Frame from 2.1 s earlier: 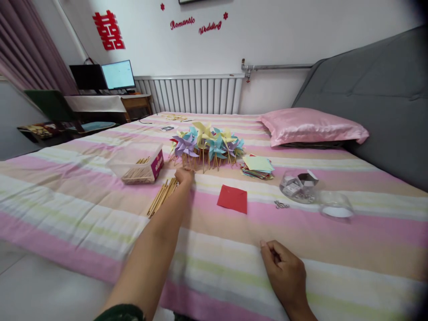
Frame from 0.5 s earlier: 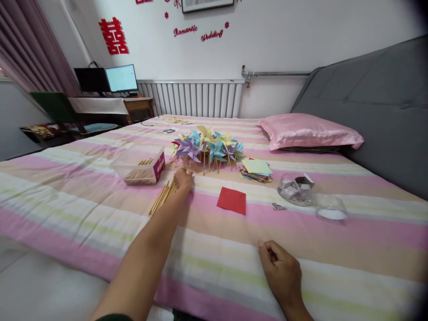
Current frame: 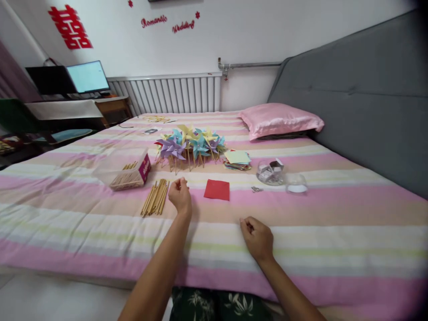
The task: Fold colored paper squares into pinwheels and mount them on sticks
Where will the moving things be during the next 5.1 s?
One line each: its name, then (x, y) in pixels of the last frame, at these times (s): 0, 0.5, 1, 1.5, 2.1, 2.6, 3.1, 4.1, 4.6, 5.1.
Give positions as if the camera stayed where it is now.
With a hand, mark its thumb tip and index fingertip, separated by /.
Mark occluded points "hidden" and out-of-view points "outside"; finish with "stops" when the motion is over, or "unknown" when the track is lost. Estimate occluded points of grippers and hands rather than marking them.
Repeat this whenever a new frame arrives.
red pinwheel paper: (217, 190) (217, 190) (217, 190) (216, 194) (210, 189) (211, 196) (205, 198) (204, 201) (204, 196) (204, 191)
left hand: (182, 179)/(185, 180) (197, 193)/(198, 196) (192, 194)/(193, 196) (193, 193)/(194, 194) (193, 186)/(201, 184) (206, 187)/(207, 187) (199, 189)/(200, 188) (200, 193)/(202, 192) (200, 192)/(199, 190) (204, 194)/(199, 186)
right hand: (242, 221)/(245, 233) (242, 220)/(242, 229) (223, 186)/(225, 183) (220, 186)/(219, 183) (217, 175)/(215, 181) (214, 183)/(213, 184) (219, 183)/(213, 178) (215, 194)/(213, 197) (216, 188)/(210, 177) (211, 183)/(210, 183)

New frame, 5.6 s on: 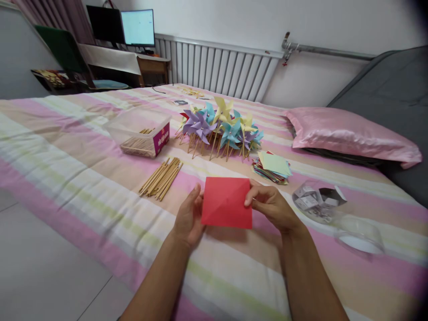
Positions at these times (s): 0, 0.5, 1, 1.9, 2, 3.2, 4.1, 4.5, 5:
red pinwheel paper: (227, 202) (226, 205) (225, 206) (225, 208) (225, 208) (219, 203) (222, 201) (219, 201) (208, 195)
left hand: (201, 182)/(215, 189) (222, 196)/(227, 196) (224, 197)/(229, 198) (227, 200)/(231, 202) (228, 203)/(230, 201) (224, 199)/(219, 193) (223, 197)/(222, 192) (224, 198)/(220, 193) (208, 190)/(204, 187)
right hand: (246, 200)/(246, 207) (242, 206)/(241, 209) (241, 213)/(238, 212) (233, 208)/(240, 213) (234, 209)/(240, 213) (228, 203)/(230, 182) (228, 196)/(227, 184) (224, 198)/(225, 185) (234, 201)/(231, 190)

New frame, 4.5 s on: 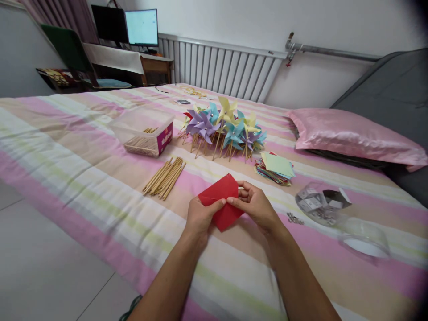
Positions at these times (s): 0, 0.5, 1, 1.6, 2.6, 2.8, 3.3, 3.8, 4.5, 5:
red pinwheel paper: (223, 201) (212, 195) (211, 195) (211, 193) (215, 191) (215, 191) (213, 192) (218, 194) (227, 214) (227, 214)
left hand: (228, 198)/(224, 193) (212, 190)/(208, 187) (213, 191)/(208, 188) (215, 191)/(211, 190) (220, 193)/(216, 190) (220, 194)/(216, 190) (218, 192)/(214, 189) (222, 193)/(218, 189) (233, 206)/(232, 207) (230, 205)/(232, 205)
right hand: (228, 198)/(228, 185) (238, 202)/(235, 190) (222, 211)/(216, 207) (218, 202)/(219, 204) (222, 195)/(225, 202) (222, 196)/(225, 203) (221, 195)/(231, 194) (224, 193)/(233, 181) (232, 210)/(229, 188) (231, 211)/(229, 188)

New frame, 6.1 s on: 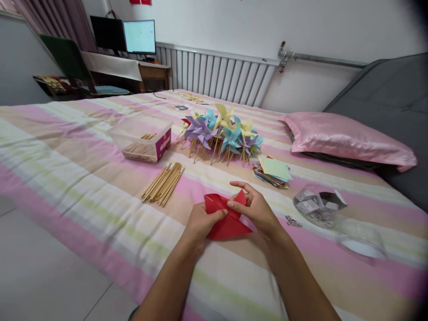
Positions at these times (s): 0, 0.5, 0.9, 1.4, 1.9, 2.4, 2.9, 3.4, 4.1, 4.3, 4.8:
red pinwheel paper: (226, 215) (211, 200) (206, 198) (209, 197) (211, 196) (213, 196) (216, 195) (217, 196) (220, 197) (224, 198) (232, 210)
left hand: (231, 210)/(229, 208) (210, 195)/(207, 192) (206, 194)/(202, 190) (212, 195)/(209, 193) (213, 194)/(210, 191) (216, 195)/(214, 188) (218, 196)/(216, 188) (220, 196)/(218, 190) (222, 195)/(220, 191) (225, 197)/(224, 193) (231, 202)/(230, 206)
right hand: (229, 202)/(231, 184) (240, 192)/(241, 188) (222, 212)/(212, 208) (219, 206)/(218, 206) (222, 199)/(223, 204) (225, 199)/(227, 203) (224, 198)/(227, 204) (224, 197)/(228, 205) (223, 196)/(224, 199) (227, 195)/(229, 200) (233, 206)/(241, 213)

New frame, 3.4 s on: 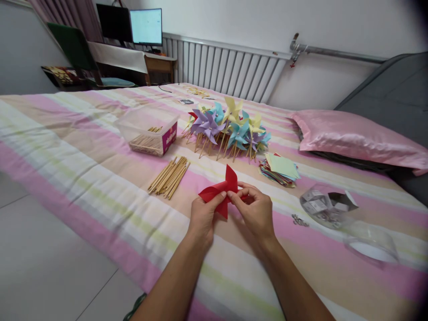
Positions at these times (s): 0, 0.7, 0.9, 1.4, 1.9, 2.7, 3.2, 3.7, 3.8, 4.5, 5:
red pinwheel paper: (224, 191) (227, 192) (231, 193) (239, 205) (240, 211) (219, 194) (219, 192) (221, 190) stops
left hand: (228, 191)/(225, 184) (229, 190)/(227, 186) (233, 192)/(231, 188) (239, 197)/(237, 202) (244, 207)/(238, 209) (218, 190)/(216, 190) (220, 190)/(216, 194) (223, 190)/(222, 192) stops
right hand: (231, 192)/(235, 201) (231, 191)/(231, 194) (234, 190)/(235, 196) (240, 201)/(248, 209) (240, 204)/(245, 211) (230, 215)/(221, 207) (224, 205)/(223, 207) (229, 194)/(228, 197) stops

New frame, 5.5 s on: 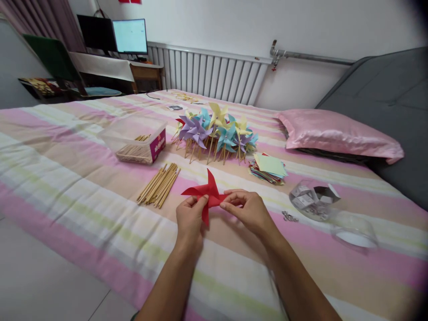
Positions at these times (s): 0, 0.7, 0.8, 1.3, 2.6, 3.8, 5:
red pinwheel paper: (208, 194) (217, 196) (217, 196) (219, 197) (220, 198) (219, 198) (216, 197)
small metal thumbtack: hidden hidden hidden (271, 205) (255, 196) (257, 197) (238, 195)
left hand: (210, 194)/(207, 201) (219, 196)/(215, 197) (219, 196)/(215, 198) (221, 197)/(217, 201) (220, 199)/(217, 204) (220, 198)/(217, 202) (218, 196)/(215, 202)
right hand: (222, 204)/(223, 207) (292, 213)/(287, 204) (291, 217)/(286, 209) (279, 211)/(272, 208) (259, 198)/(255, 195) (262, 199)/(256, 197) (240, 195)/(237, 196)

